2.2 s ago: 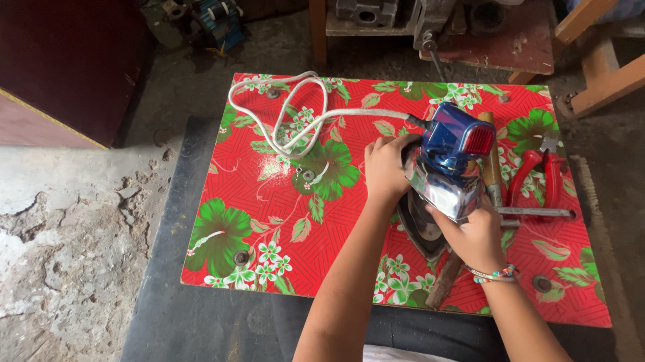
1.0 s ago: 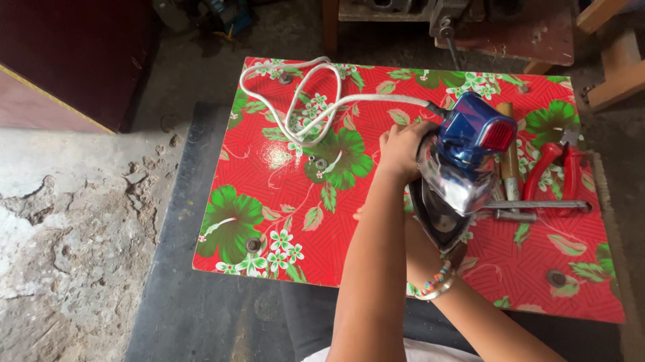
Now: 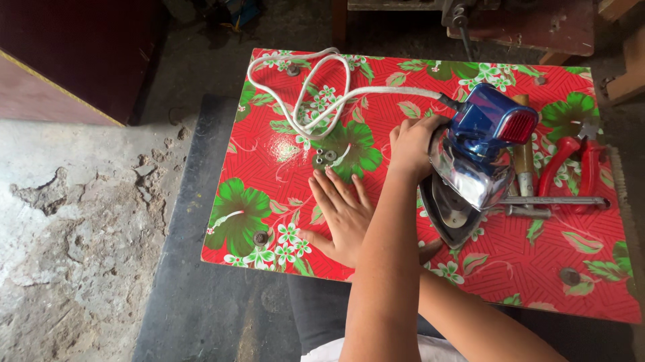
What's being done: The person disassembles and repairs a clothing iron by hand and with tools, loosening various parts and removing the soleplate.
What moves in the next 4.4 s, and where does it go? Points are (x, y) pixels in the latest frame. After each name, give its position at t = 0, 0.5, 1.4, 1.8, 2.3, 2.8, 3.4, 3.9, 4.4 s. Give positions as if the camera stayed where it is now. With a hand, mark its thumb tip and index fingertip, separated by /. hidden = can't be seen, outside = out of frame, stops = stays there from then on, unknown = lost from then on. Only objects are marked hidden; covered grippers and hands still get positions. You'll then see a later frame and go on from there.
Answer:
small metal nut: (319, 161) (320, 157) (302, 192) (292, 204) (294, 214) stops
right hand: (301, 237)/(315, 177) (303, 205)/(322, 159) (320, 195)/(308, 177) (314, 212)/(292, 204) (332, 177)/(320, 167) (331, 174)/(322, 149) (341, 191)/(323, 160) (482, 226)/(482, 211) (456, 203)/(471, 182)

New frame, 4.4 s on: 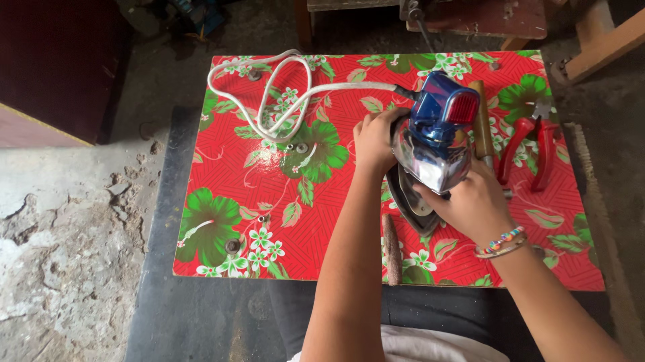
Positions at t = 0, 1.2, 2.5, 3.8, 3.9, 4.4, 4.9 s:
right hand: (418, 190)/(430, 168) (410, 182)/(427, 160) (416, 187)/(439, 166) (419, 180)/(433, 162) (421, 181)/(432, 167) (432, 172)/(438, 166) (423, 176)/(430, 162)

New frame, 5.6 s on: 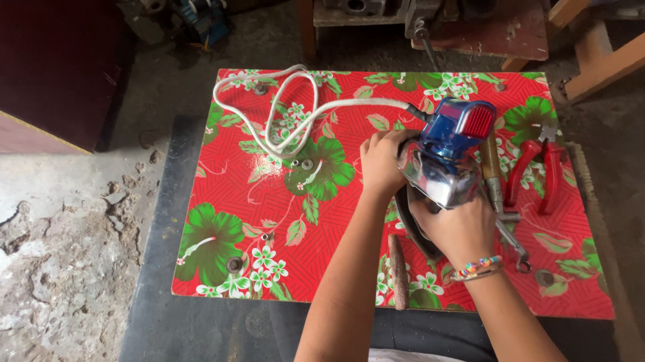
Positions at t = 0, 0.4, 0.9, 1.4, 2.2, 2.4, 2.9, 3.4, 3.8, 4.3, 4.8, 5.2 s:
right hand: (416, 198)/(436, 184) (426, 207)/(444, 207) (431, 212)/(437, 196) (425, 207)/(449, 195) (421, 201)/(440, 187) (420, 199)/(441, 189) (425, 206)/(458, 172) (423, 204)/(440, 190) (419, 210)/(438, 184) (420, 194)/(439, 179) (424, 205)/(437, 194) (426, 212)/(450, 210)

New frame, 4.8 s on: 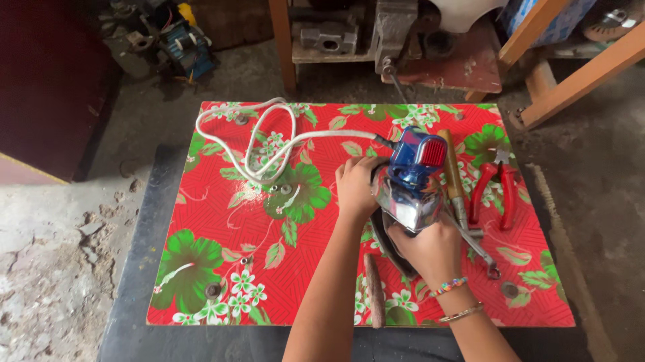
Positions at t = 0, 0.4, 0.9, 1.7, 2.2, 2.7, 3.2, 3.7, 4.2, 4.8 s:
right hand: (395, 225)/(406, 215) (397, 232)/(419, 229) (401, 222)/(415, 215) (337, 285)/(333, 257) (261, 281)/(257, 266) (265, 288)/(251, 271) (265, 288)/(248, 280) (268, 288)/(245, 277) (281, 307)/(259, 286) (407, 241)/(422, 237)

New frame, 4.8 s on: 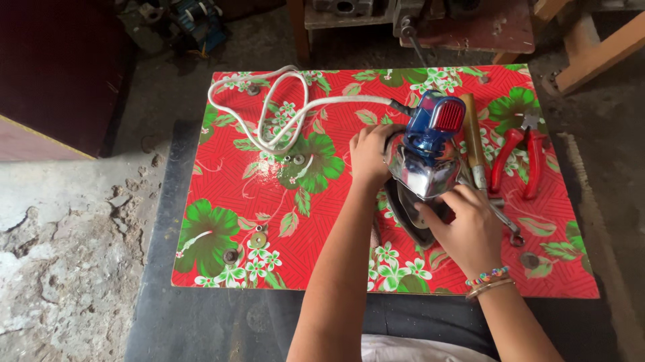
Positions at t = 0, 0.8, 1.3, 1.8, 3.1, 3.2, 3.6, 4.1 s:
blue and chrome clothing iron: (423, 166) (423, 169) (421, 166) (421, 156) (422, 152) (423, 152) (424, 154) (424, 146)
metal ring wrench: (495, 211) (479, 197) (470, 188) (466, 180) (462, 182) (463, 182) (468, 177) (470, 170)
right hand: (422, 205)/(438, 201) (475, 202)/(473, 191) (463, 187)/(465, 171) (471, 184)/(467, 167) (451, 185)/(447, 180) (451, 184)/(445, 178) (457, 180)/(447, 181) (452, 174)/(444, 180)

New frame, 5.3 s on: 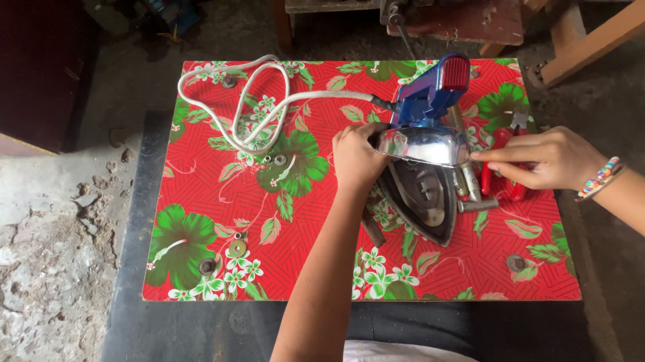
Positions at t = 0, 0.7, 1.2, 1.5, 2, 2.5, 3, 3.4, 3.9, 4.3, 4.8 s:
blue and chrome clothing iron: (423, 144) (425, 139) (424, 141) (426, 137) (428, 137) (427, 136) (430, 136) (428, 137) (432, 137) (434, 136) (431, 129)
metal ring wrench: (480, 154) (483, 146) (475, 175) (489, 169) (456, 195) (451, 202) (460, 203) (462, 195) (471, 166) (470, 175) (478, 173)
right hand: (496, 168)/(478, 156) (485, 160)/(500, 132) (503, 196)/(505, 178) (515, 186)/(532, 170) (495, 242)/(478, 205) (479, 241)/(466, 210) (482, 238)/(472, 209) (493, 225)/(478, 200) (496, 176)/(486, 161) (494, 188)/(500, 173) (511, 197)/(516, 177)

